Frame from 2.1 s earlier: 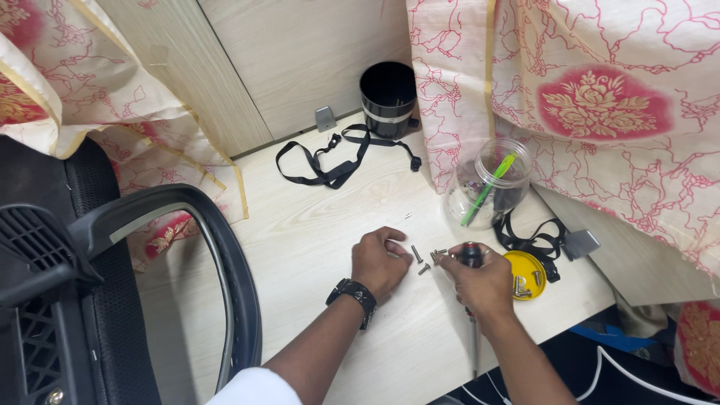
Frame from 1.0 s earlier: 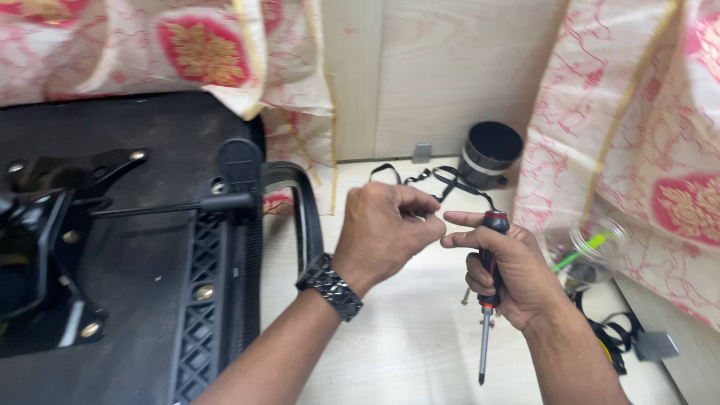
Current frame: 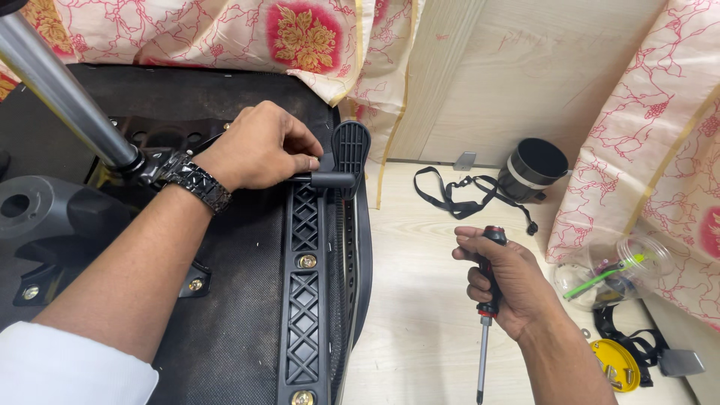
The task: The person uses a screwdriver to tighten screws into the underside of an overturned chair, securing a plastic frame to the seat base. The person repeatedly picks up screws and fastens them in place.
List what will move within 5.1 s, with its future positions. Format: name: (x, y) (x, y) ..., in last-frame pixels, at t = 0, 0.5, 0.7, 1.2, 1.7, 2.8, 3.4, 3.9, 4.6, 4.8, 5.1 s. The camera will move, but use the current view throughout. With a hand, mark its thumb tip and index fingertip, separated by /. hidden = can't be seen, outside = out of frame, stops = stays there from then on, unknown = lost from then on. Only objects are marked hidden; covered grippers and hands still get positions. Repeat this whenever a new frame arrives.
red and black screwdriver: (487, 312) (477, 278) (457, 221) (410, 40) (343, 77) (314, 81) (323, 78) (321, 77) (291, 82) (303, 80) (304, 82)
left hand: (311, 164)/(314, 151) (315, 172)/(316, 155) (314, 167)/(314, 154) (308, 165)/(308, 155) (309, 167)/(311, 154) (311, 168)/(313, 156) (310, 168)/(312, 155) (321, 164)/(318, 155) (311, 165)/(316, 158) (311, 163)/(318, 156) (292, 161)/(317, 155)
right hand: (467, 240)/(459, 233) (471, 227)/(469, 220) (480, 184)/(477, 176) (425, 5)/outside (338, 47)/outside (299, 59)/outside (316, 49)/outside (314, 48)/outside (279, 63)/outside (275, 53)/outside (277, 49)/outside

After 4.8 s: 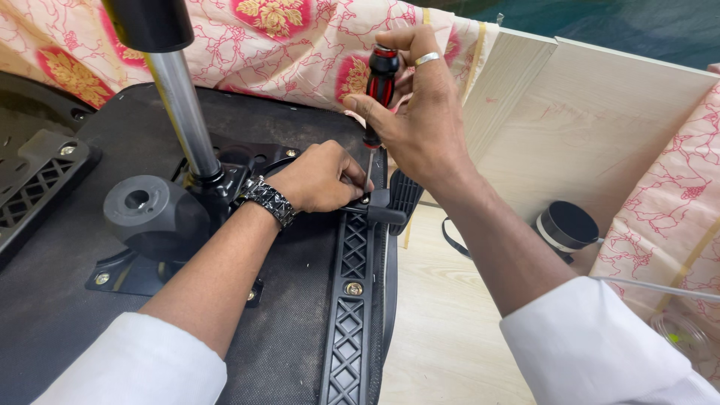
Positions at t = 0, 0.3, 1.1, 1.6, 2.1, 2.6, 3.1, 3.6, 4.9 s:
red and black screwdriver: (375, 126) (374, 127) (379, 129) (371, 129) (373, 130) (368, 136) (369, 134) (361, 131) (355, 134)
left hand: (358, 196)/(365, 190) (340, 192)/(363, 189) (352, 204)/(359, 188) (352, 206)/(358, 189) (351, 205)/(359, 190) (352, 201)/(361, 191) (351, 201)/(362, 191) (352, 199)/(361, 190) (374, 199)/(368, 191)
right hand: (354, 101)/(379, 41) (357, 98)/(383, 44) (355, 101)/(397, 48) (353, 100)/(388, 51) (352, 99)/(393, 46) (351, 112)/(380, 57) (347, 107)/(381, 56) (332, 107)/(368, 58) (338, 108)/(360, 59)

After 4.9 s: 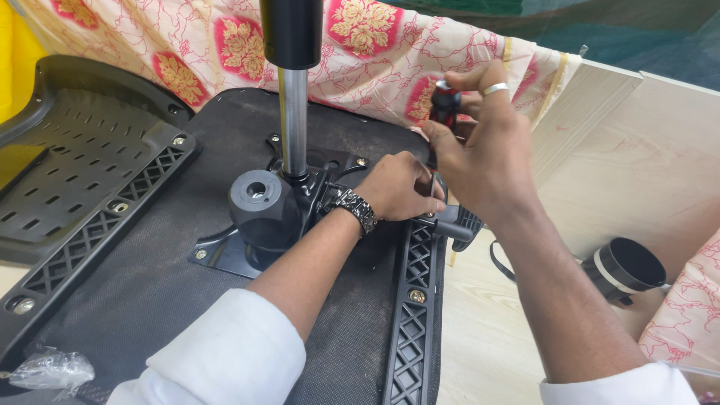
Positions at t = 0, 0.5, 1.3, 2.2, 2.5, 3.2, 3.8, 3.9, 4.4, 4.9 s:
red and black screwdriver: (438, 149) (449, 140) (440, 146) (453, 141) (463, 150) (464, 151) (465, 152) (458, 151) (446, 139) (507, 136)
left hand: (437, 210)/(432, 202) (435, 205)/(429, 203) (430, 206)/(429, 204) (432, 214)/(425, 208) (431, 213)/(424, 207) (427, 210)/(424, 205) (415, 199)/(424, 199) stops
right hand: (425, 124)/(452, 82) (437, 121)/(473, 91) (430, 133)/(453, 90) (436, 132)/(473, 92) (459, 135)/(489, 86) (457, 132)/(493, 88) (468, 124)/(503, 76) (461, 130)/(490, 80) (437, 122)/(468, 77) (534, 101)/(580, 73)

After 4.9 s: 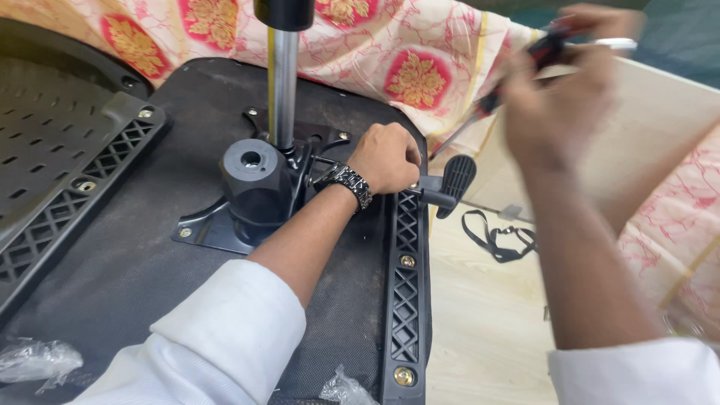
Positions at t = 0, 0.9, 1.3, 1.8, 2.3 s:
red and black screwdriver: (495, 99) (503, 349) (508, 339) (509, 341) hidden
small metal screw: (414, 186) (482, 231) hidden hidden hidden
left hand: (407, 168)/(415, 163) (495, 228)/(510, 223) (497, 277)/(508, 269) (475, 324)/(490, 305) (504, 372)/(501, 361)
right hand: (520, 64)/(564, 34) (501, 321)/(498, 321) (499, 333)/(508, 321) (496, 337)/(511, 321) (493, 317)/(502, 307)

